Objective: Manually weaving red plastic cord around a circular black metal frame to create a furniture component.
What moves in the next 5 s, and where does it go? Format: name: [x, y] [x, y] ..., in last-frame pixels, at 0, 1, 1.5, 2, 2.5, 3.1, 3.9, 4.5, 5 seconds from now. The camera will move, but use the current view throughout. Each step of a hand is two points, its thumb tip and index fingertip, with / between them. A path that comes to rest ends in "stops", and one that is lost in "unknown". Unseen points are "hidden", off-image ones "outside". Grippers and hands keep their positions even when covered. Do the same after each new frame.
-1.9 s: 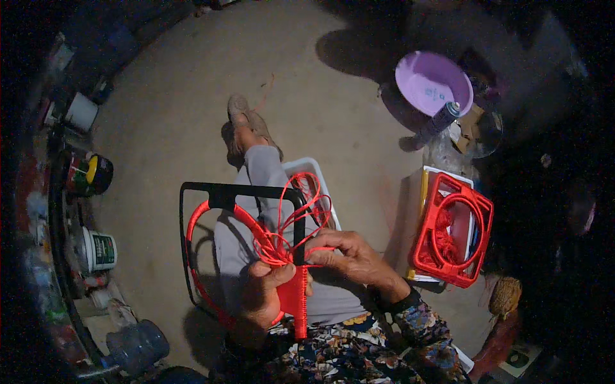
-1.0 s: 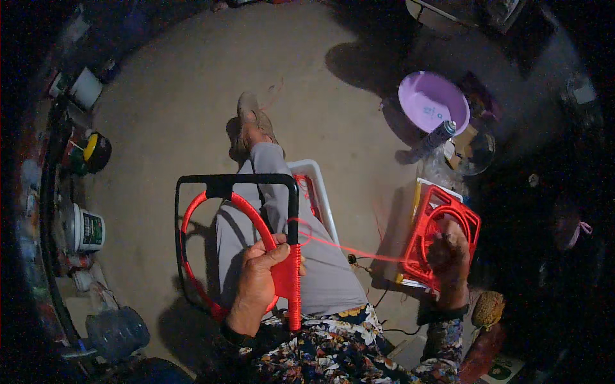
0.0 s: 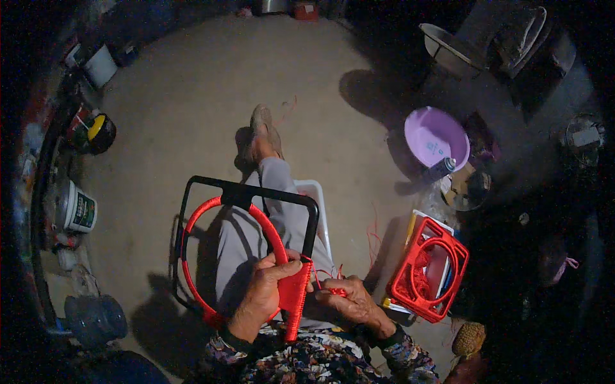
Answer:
black frame partly wrapped in red cord: [246, 254] [247, 253] [248, 254] [251, 257] [252, 254] [242, 254] [235, 262] [226, 262] [226, 262]
bundle of red plastic cord: [334, 291] [367, 287] [372, 276] [369, 276] [355, 288] [393, 263] [298, 263] [310, 261] [311, 265]
left hand: [297, 261]/[300, 259] [307, 271]/[309, 271] [306, 268]/[312, 270] [301, 264]/[308, 273] [294, 263]/[298, 269] [274, 252]/[281, 257] [229, 247]/[242, 247] [247, 250]/[257, 244] [255, 262]/[257, 257]
right hand: [328, 293]/[335, 298] [352, 291]/[350, 297] [360, 277]/[356, 288] [357, 279]/[351, 287] [331, 298]/[328, 301] [376, 255]/[373, 247] [269, 275]/[261, 269] [283, 267]/[281, 264] [286, 272]/[282, 272]

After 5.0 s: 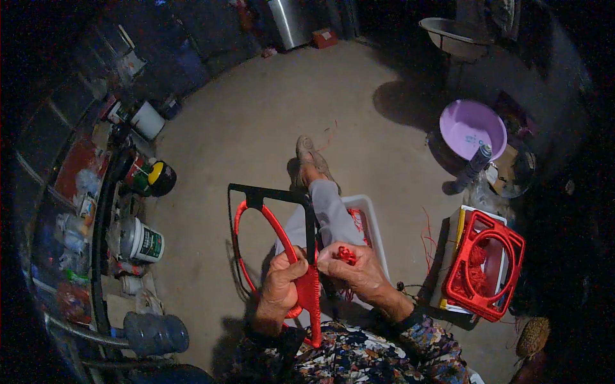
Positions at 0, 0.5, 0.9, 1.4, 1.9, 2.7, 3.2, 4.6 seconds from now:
bundle of red plastic cord: [346, 256] [344, 257] [361, 246] [356, 259] [364, 258] [386, 273] [400, 262] [350, 219]
left hand: [299, 259]/[303, 257] [296, 263]/[306, 255] [315, 253]/[316, 252] [313, 257]/[316, 259] [319, 268]/[323, 265] [337, 270]/[343, 273] [330, 261]/[335, 264] [329, 262]/[333, 262]
right hand: [322, 262]/[322, 265] [321, 262]/[316, 264] [338, 248]/[342, 254] [337, 263]/[339, 267] [345, 262]/[345, 267] [365, 276]/[367, 276] [396, 265]/[393, 264] [357, 222]/[360, 222]

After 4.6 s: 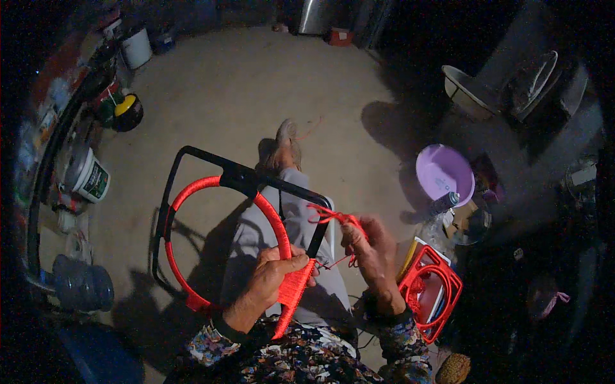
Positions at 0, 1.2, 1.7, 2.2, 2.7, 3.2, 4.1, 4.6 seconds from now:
black frame partly wrapped in red cord: [238, 240] [236, 241] [232, 238] [237, 248] [231, 254] [252, 245] [270, 242] [265, 247]
bundle of red plastic cord: [341, 221] [294, 236] [299, 248] [330, 231] [375, 281] [322, 264] [334, 278] [324, 284]
left hand: [306, 257]/[308, 258] [298, 252]/[299, 252] [294, 264]/[303, 251] [294, 255]/[295, 238] [285, 247]/[279, 235] [306, 253]/[306, 252] [311, 254]/[313, 255] [268, 222]/[281, 230]
right hand: [348, 225]/[349, 225] [326, 269]/[325, 271] [305, 243]/[306, 233] [344, 220]/[339, 216] [378, 268]/[377, 265] [326, 267]/[318, 266] [336, 268]/[339, 282] [318, 259]/[319, 273]

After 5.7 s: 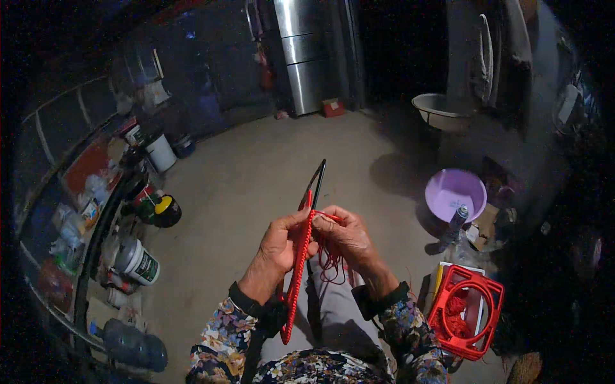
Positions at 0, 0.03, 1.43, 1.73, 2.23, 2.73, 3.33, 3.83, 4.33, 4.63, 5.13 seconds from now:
black frame partly wrapped in red cord: [303, 248] [304, 246] [306, 289] [311, 289] [309, 287] [310, 283] [315, 283] [323, 284] [320, 288] [323, 287] [309, 289]
bundle of red plastic cord: [332, 257] [333, 258] [325, 303] [326, 308] [326, 309] [325, 312] [338, 315] [347, 314] [343, 316] [349, 305] [355, 306]
left hand: [303, 209]/[312, 216] [305, 206]/[314, 214] [301, 279]/[308, 272] [307, 281]/[316, 275] [304, 286]/[314, 278] [304, 292]/[315, 286] [313, 296]/[320, 291] [329, 291]/[331, 287] [320, 293]/[319, 291] [325, 292]/[327, 289] [303, 294]/[314, 288]
right hand: [316, 218]/[314, 221] [318, 217]/[316, 219] [313, 285]/[314, 285] [317, 292]/[318, 295] [315, 297]/[317, 298] [319, 301]/[321, 302] [339, 299]/[339, 306] [350, 299]/[350, 305] [347, 297]/[347, 304] [354, 291]/[353, 298] [356, 293]/[354, 299]

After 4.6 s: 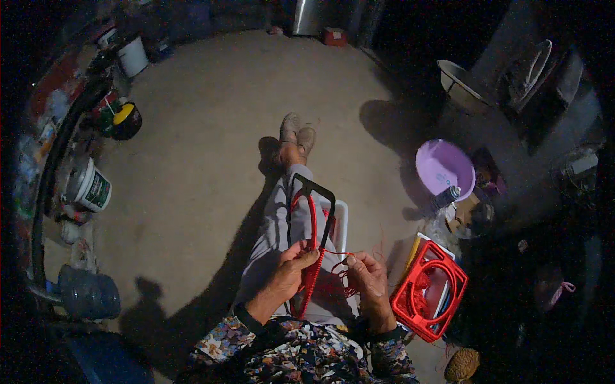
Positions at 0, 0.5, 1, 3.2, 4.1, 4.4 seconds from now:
black frame partly wrapped in red cord: [311, 244] [294, 244] [287, 243] [333, 239] [345, 238] [345, 238]
bundle of red plastic cord: [344, 275] [350, 277] [358, 280] [345, 295] [358, 296] [357, 296]
left hand: [314, 251]/[314, 246] [289, 253]/[299, 243] [276, 240]/[293, 229] [302, 271]/[298, 274] [299, 247]/[290, 239] [297, 246]/[290, 235]
right hand: [352, 259]/[349, 265] [354, 261]/[349, 267] [356, 264]/[351, 267] [339, 283]/[340, 263] [359, 286]/[359, 277] [361, 284]/[361, 276]

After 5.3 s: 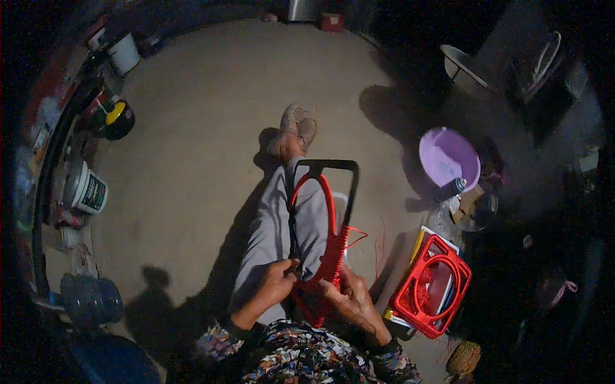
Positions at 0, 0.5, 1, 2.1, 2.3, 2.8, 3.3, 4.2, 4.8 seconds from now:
black frame partly wrapped in red cord: [322, 238] [285, 245] [320, 240] [368, 229] [353, 233] [320, 229] [314, 231] [304, 232] [294, 243]
bundle of red plastic cord: [336, 283] [304, 281] [338, 277] hidden hidden hidden hidden [350, 272] [309, 287]
left hand: [295, 274]/[297, 262] [280, 284]/[286, 277] [304, 280]/[308, 271] [298, 260]/[300, 257] [300, 266]/[301, 263] [302, 258]/[301, 256] [296, 264]/[295, 259] [295, 255]/[302, 247] [288, 208]/[300, 223]
right hand: [324, 283]/[325, 267] [295, 289]/[297, 267] [322, 271]/[322, 265] [406, 270]/[411, 246] [386, 262]/[388, 241] [341, 252]/[339, 245] [332, 256]/[329, 250] [343, 274]/[340, 256] [302, 298]/[300, 278]

